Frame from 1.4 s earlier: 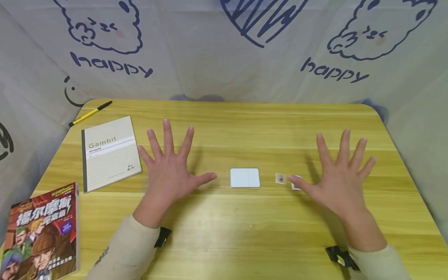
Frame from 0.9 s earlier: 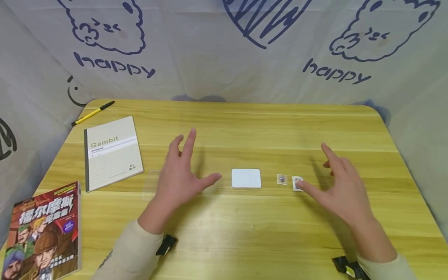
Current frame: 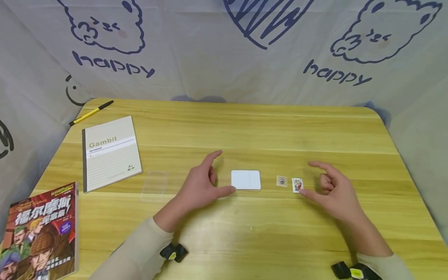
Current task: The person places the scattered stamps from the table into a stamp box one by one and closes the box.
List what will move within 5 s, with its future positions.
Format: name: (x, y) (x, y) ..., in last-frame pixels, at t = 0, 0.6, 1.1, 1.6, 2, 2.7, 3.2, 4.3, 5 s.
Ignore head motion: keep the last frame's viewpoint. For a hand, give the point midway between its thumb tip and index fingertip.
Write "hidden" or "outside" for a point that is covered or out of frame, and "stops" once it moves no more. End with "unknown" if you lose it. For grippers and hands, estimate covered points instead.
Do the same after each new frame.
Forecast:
white stamp with red picture: (298, 185) (298, 185) (298, 185) (298, 185) (299, 184) (296, 182) (289, 180) (264, 177) (247, 178)
left hand: (226, 168) (233, 174) (235, 179) stops
right hand: (299, 176) (294, 180) (293, 183) (293, 184) (294, 183) (292, 181) (285, 179) (261, 176) (245, 178)

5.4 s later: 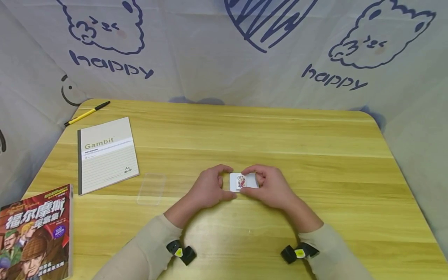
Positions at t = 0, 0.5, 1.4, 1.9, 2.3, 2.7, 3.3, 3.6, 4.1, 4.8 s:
small beige stamp with dark emblem: (279, 184) (279, 184) (279, 184) (279, 184) (279, 184) (279, 184) (280, 186) (280, 186) (274, 184) (260, 183)
right hand: (239, 181) (237, 180) (240, 180) (253, 181) (264, 182) (272, 184) (273, 185) (273, 185) (268, 182) (255, 181)

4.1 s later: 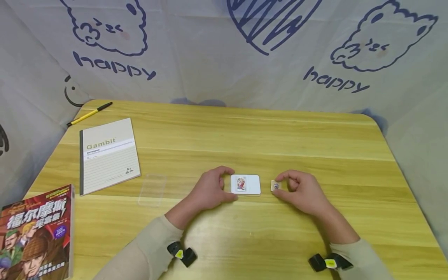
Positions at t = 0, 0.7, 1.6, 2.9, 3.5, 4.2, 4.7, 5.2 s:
small beige stamp with dark emblem: (276, 186) (262, 185) (255, 184) stops
clear plastic box lid: (153, 190) (153, 190) (153, 190) (153, 190) (153, 190) (160, 190) (166, 192) (170, 188)
left hand: (234, 183) (234, 183) (234, 183) (220, 182) (160, 185) (160, 191) (161, 194) (165, 193)
right hand: (270, 184) (257, 183) (250, 183) (253, 184) stops

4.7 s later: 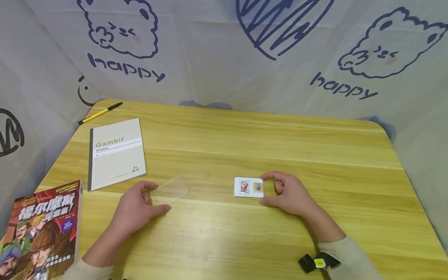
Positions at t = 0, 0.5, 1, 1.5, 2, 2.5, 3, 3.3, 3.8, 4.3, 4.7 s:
clear plastic box lid: (170, 191) (175, 188) (177, 188) (178, 186) (186, 183) (205, 184) (227, 183) (231, 181) (232, 182) (240, 182) (246, 184)
left hand: (166, 194) (170, 193) (172, 190) (173, 183) (185, 179) (205, 176) (227, 175) (231, 175) (232, 182) (237, 182) (239, 183)

